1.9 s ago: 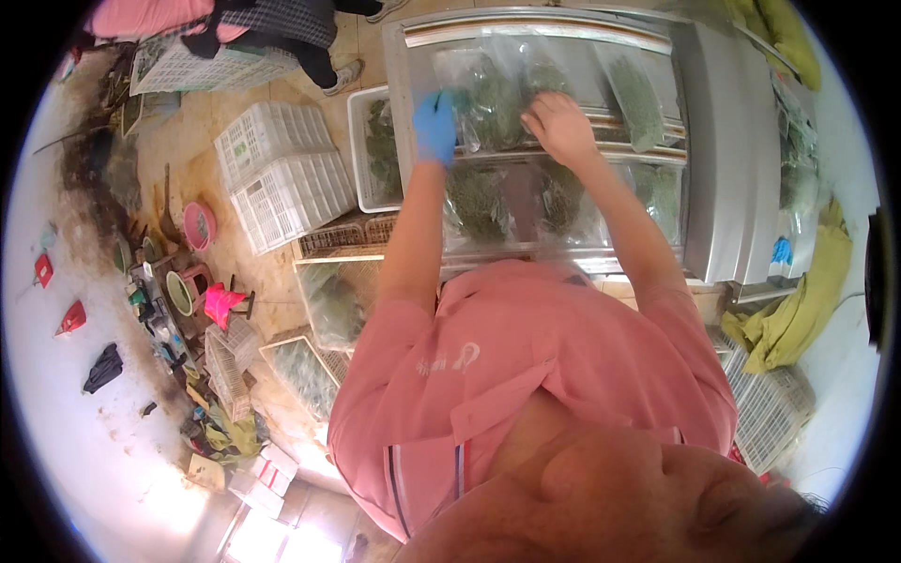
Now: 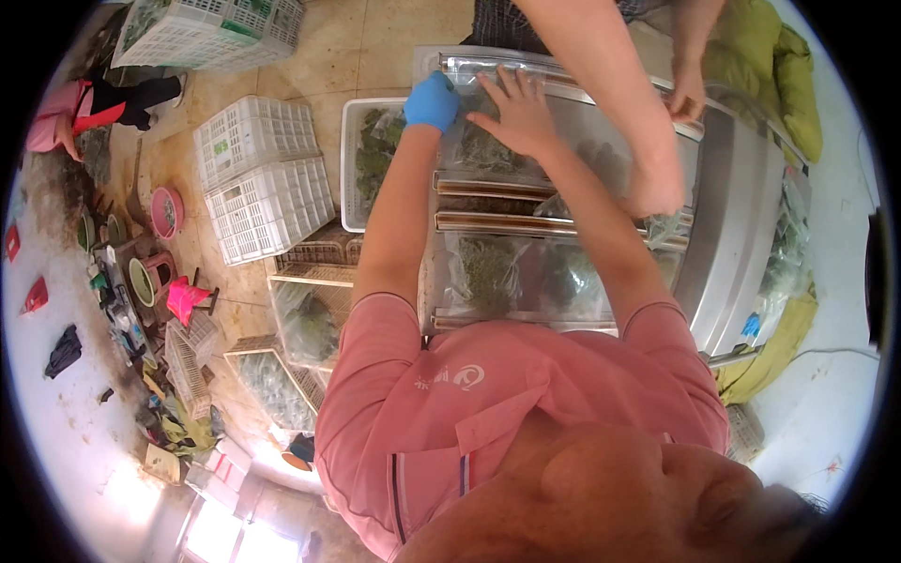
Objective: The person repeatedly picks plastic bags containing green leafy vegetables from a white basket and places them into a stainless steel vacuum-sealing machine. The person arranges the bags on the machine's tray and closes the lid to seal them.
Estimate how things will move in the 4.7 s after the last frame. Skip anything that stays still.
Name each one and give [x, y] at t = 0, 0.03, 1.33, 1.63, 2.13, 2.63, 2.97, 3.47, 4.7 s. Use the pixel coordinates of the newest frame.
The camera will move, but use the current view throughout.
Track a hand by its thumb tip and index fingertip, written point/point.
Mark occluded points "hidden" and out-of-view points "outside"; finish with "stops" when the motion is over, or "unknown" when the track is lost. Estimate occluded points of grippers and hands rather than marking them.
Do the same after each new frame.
clear plastic bag of green vegetables: [483, 141] [483, 141] [485, 132] [471, 135] [475, 124] [478, 117] [483, 118] [485, 113] [489, 125]
left hand: [451, 90]/[440, 88] [452, 89]/[442, 87] [453, 65]/[433, 60] [432, 66]/[425, 60] [442, 84]/[436, 75] [450, 62]/[440, 63] [429, 75]/[417, 77] [492, 118]/[473, 89] [419, 282]/[405, 267]
right hand: [474, 112]/[486, 72] [469, 116]/[481, 74] [464, 117]/[473, 78] [448, 133]/[461, 90] [457, 144]/[485, 99] [479, 122]/[514, 90] [474, 149]/[501, 105] [488, 188]/[506, 154] [523, 345]/[523, 335]

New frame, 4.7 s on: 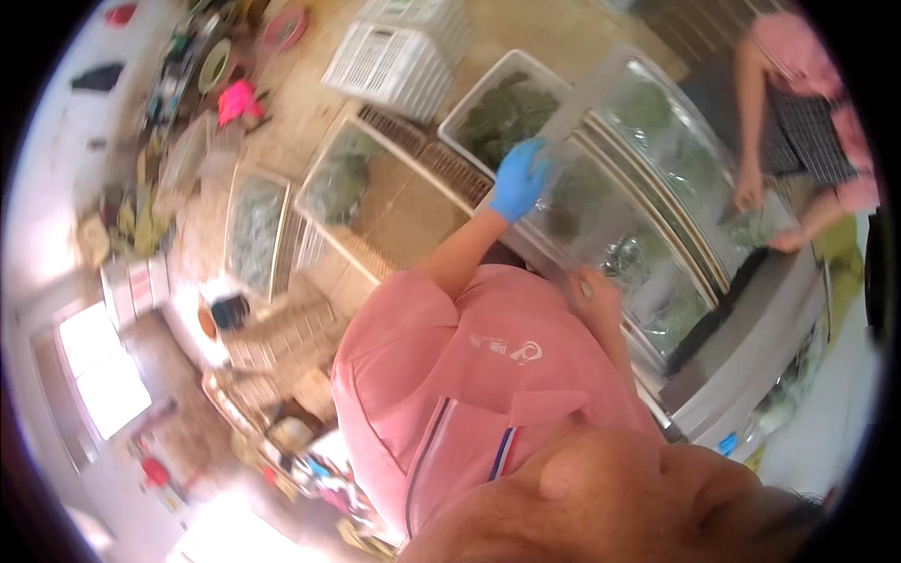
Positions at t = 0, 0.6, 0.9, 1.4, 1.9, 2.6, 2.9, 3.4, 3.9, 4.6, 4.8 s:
clear plastic bag of green stems: hidden [364, 140] [362, 140] [363, 157] [484, 260] [665, 297] [666, 293] [661, 297] [659, 298] [650, 297] [662, 298]
left hand: [535, 160]/[530, 143] [380, 190]/[380, 192] [371, 150]/[364, 154] [367, 186]/[366, 184] [432, 263]/[435, 248] [655, 260]/[648, 260] [655, 257]/[645, 251] [635, 207]/[626, 196] [618, 186]/[617, 178] [630, 185]/[626, 176] [628, 187]/[624, 178]
right hand: [574, 281]/[577, 273] [554, 325]/[559, 318] [550, 333]/[553, 330] [530, 311]/[532, 304] [531, 271]/[526, 261] [689, 307]/[688, 308] [689, 292]/[692, 291] [652, 273]/[673, 254] [649, 275]/[671, 255] [652, 249]/[667, 238] [658, 265]/[678, 255]

